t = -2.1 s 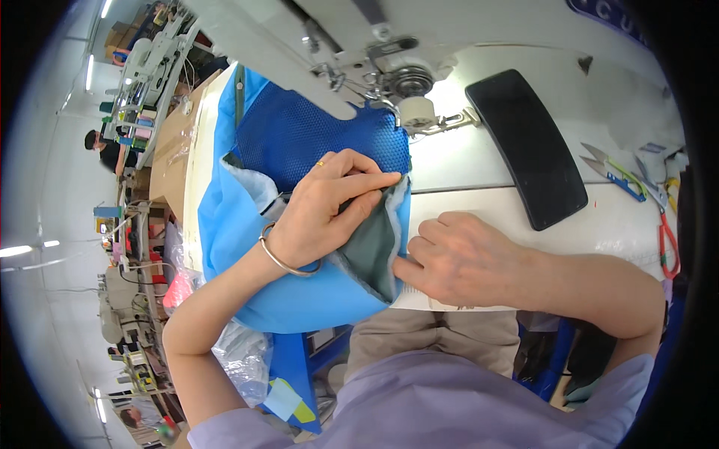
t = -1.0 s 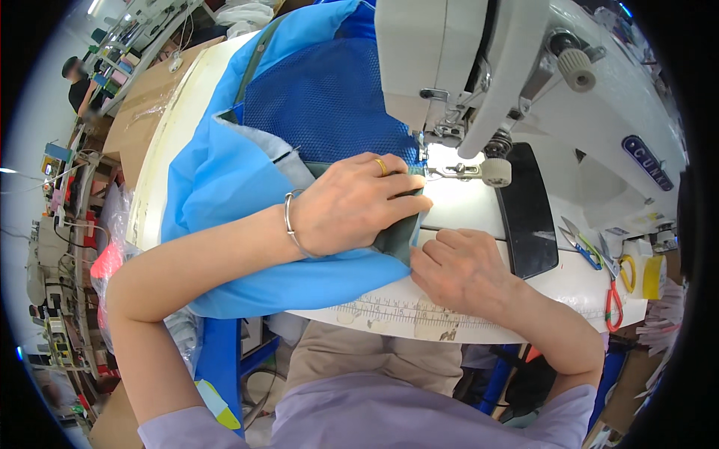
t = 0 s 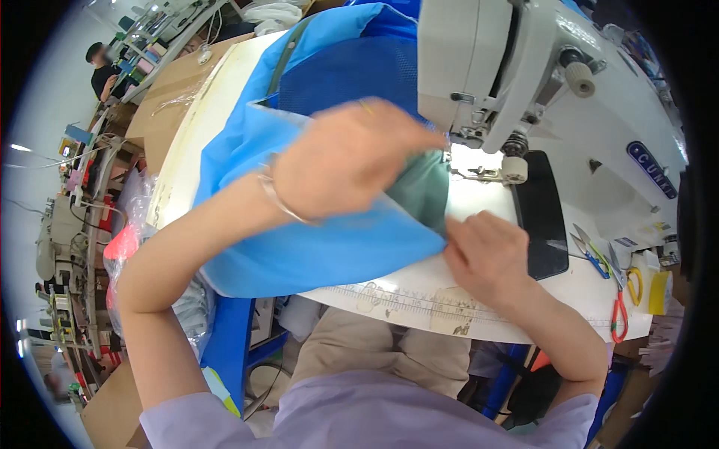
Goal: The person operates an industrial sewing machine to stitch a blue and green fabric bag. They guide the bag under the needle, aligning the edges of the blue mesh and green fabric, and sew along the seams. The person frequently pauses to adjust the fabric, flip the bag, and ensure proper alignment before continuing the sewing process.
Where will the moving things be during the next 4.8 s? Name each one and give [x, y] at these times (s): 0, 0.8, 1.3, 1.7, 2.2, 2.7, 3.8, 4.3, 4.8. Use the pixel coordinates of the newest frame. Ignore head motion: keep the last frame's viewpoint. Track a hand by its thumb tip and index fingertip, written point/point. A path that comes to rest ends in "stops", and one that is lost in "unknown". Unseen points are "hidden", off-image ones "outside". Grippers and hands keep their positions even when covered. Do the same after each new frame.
blue and green fabric bag: [320, 140] [178, 185] [316, 193] [318, 218] [332, 191] [327, 188] [322, 160] [137, 327] [277, 216]
left hand: [386, 162]/[433, 146] [12, 215]/[37, 153] [180, 272]/[184, 246] [377, 156]/[380, 120] [376, 276]/[413, 255] [393, 281]/[421, 267] [275, 94]/[257, 110] [32, 269]/[27, 220] [372, 384]/[415, 362]
right hand: [455, 240]/[448, 219] [371, 318]/[384, 236] [381, 318]/[399, 289] [332, 339]/[335, 329] [342, 367]/[337, 364] [354, 369]/[340, 367] [428, 284]/[368, 303] [331, 378]/[288, 319] [294, 398]/[312, 385]

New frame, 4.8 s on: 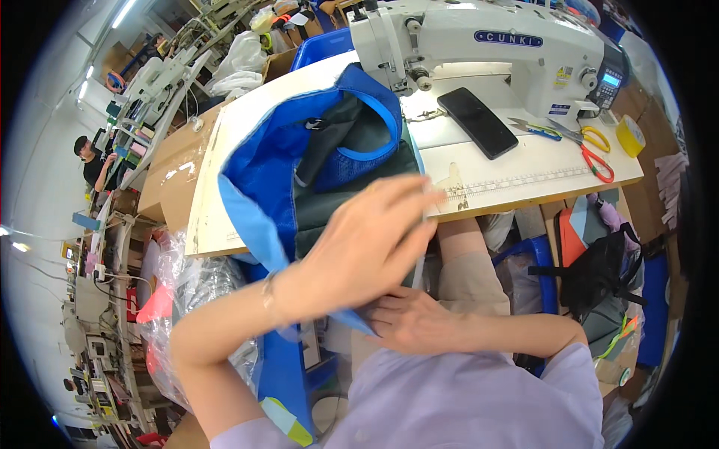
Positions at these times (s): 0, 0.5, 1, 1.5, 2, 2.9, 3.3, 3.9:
blue and green fabric bag: [315, 180] [336, 187] [351, 177] [339, 188] [329, 181] [327, 188] [342, 168] [342, 187]
left hand: [419, 231]/[435, 194] [337, 120]/[321, 105] [354, 199]/[349, 194] [318, 182]/[310, 168] [320, 160]/[290, 171] [321, 161]/[294, 161] [374, 201]/[385, 178] [400, 216]/[419, 192]
right hand: [366, 342]/[378, 325] [363, 329]/[351, 327] [409, 309]/[402, 300] [390, 255]/[380, 228] [372, 259]/[370, 258] [364, 298]/[383, 314] [374, 303]/[381, 309] [398, 321]/[392, 312]

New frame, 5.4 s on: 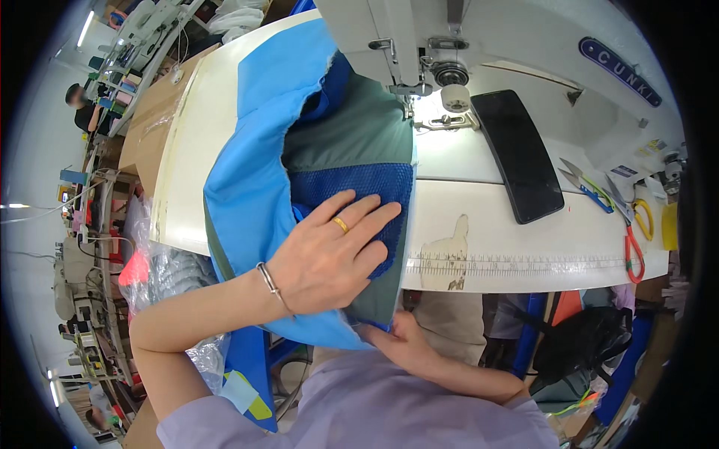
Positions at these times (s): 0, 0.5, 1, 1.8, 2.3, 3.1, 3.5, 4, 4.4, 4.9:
blue and green fabric bag: [309, 180] [310, 179] [303, 165] [294, 179] [318, 159] [331, 178] [331, 210] [331, 213] [325, 180] [327, 185]
left hand: [356, 276]/[389, 240] [351, 243]/[392, 197] [356, 221]/[398, 182] [335, 175]/[355, 93] [317, 226]/[371, 199] [335, 263]/[353, 245] [387, 138]/[399, 140] [374, 162]/[394, 166] [383, 248]/[392, 240] [331, 272]/[382, 232]
right hand: [354, 328]/[345, 320] [365, 335]/[354, 331] [358, 323]/[344, 316] [377, 297]/[386, 250] [372, 319]/[369, 307] [337, 367]/[353, 344] [359, 367]/[368, 341] [367, 365]/[373, 341] [370, 363]/[378, 341] [383, 348]/[386, 326]

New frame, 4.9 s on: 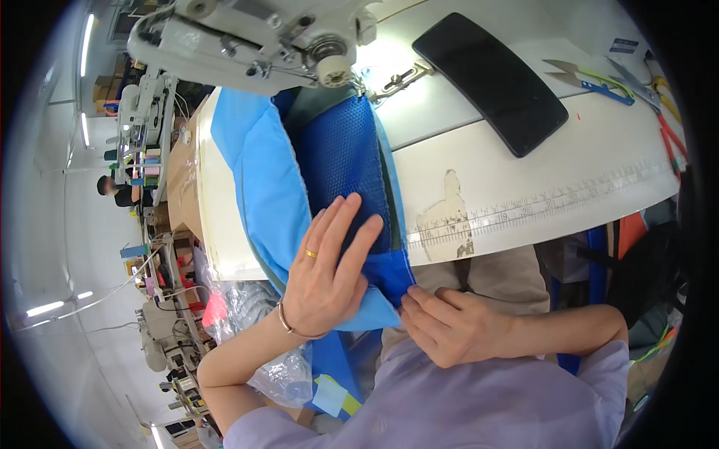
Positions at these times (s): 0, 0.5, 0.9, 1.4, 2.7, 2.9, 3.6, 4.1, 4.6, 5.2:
blue and green fabric bag: [315, 191] [309, 187] [311, 185] [307, 167] [306, 154] [299, 146] [292, 139] [313, 173] [312, 176] [306, 164]
left hand: [347, 266]/[372, 217] [361, 250]/[378, 213] [380, 263]/[399, 215] [382, 259]/[399, 207] [391, 232]/[388, 180] [389, 208]/[383, 163] [367, 157]/[367, 123] [337, 140]/[334, 124] [332, 165]/[344, 133] [326, 139]/[325, 128]
right hand: [419, 328]/[416, 306] [428, 322]/[423, 302] [430, 324]/[421, 305] [418, 323]/[407, 304] [431, 299]/[419, 278] [431, 282]/[416, 259] [415, 225]/[400, 202] [389, 232]/[376, 208] [396, 232]/[380, 210] [364, 237]/[333, 214]

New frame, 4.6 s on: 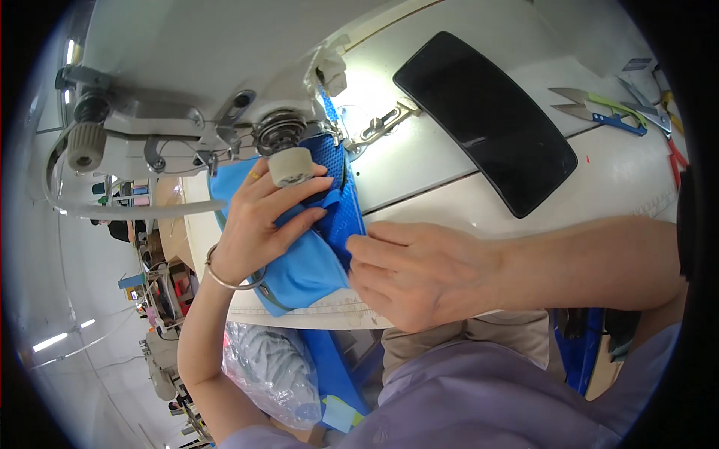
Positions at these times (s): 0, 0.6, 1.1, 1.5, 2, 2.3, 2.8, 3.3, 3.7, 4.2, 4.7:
blue and green fabric bag: [294, 236] [287, 226] [285, 230] [285, 225] [259, 189] [254, 186] [269, 194] [283, 210] [278, 210] [265, 202] [264, 194]
left hand: [315, 216]/[324, 182] [306, 189]/[304, 176] [312, 190]/[310, 171] [326, 192]/[320, 183] [338, 178]/[322, 174] [335, 185]/[325, 170] [337, 194]/[343, 184] [327, 203]/[354, 173] [337, 200]/[346, 177] [331, 208]/[349, 188] [343, 207]/[359, 185]
right hand: [387, 289]/[368, 269] [354, 301]/[319, 285] [356, 297]/[338, 278] [369, 219]/[346, 189] [352, 196]/[355, 164] [364, 214]/[353, 184] [398, 266]/[382, 246] [397, 266]/[388, 251] [401, 269]/[381, 248] [396, 261]/[386, 248] [399, 258]/[381, 242]

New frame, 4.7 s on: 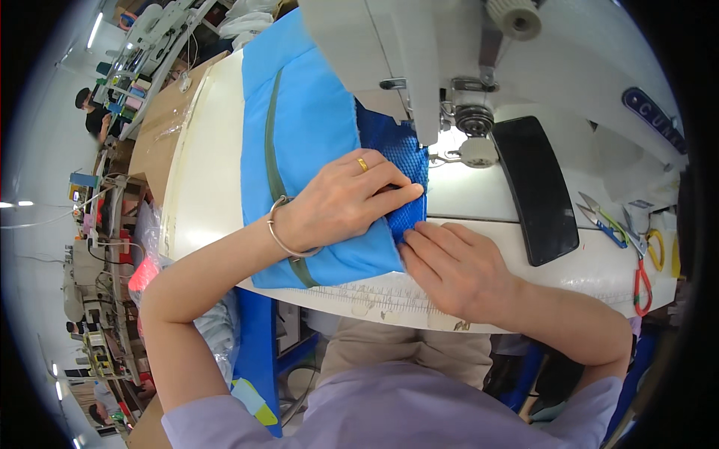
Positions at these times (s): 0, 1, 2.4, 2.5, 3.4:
blue and green fabric bag: [320, 152] [317, 140] [320, 113] [320, 112] [316, 120]
left hand: [386, 201]/[416, 189] [396, 182]/[418, 172] [395, 147]/[409, 144] stops
right hand: [419, 266]/[413, 246] [433, 253]/[420, 227] [485, 132]/[488, 121] [490, 124]/[495, 117] [435, 213]/[435, 198]

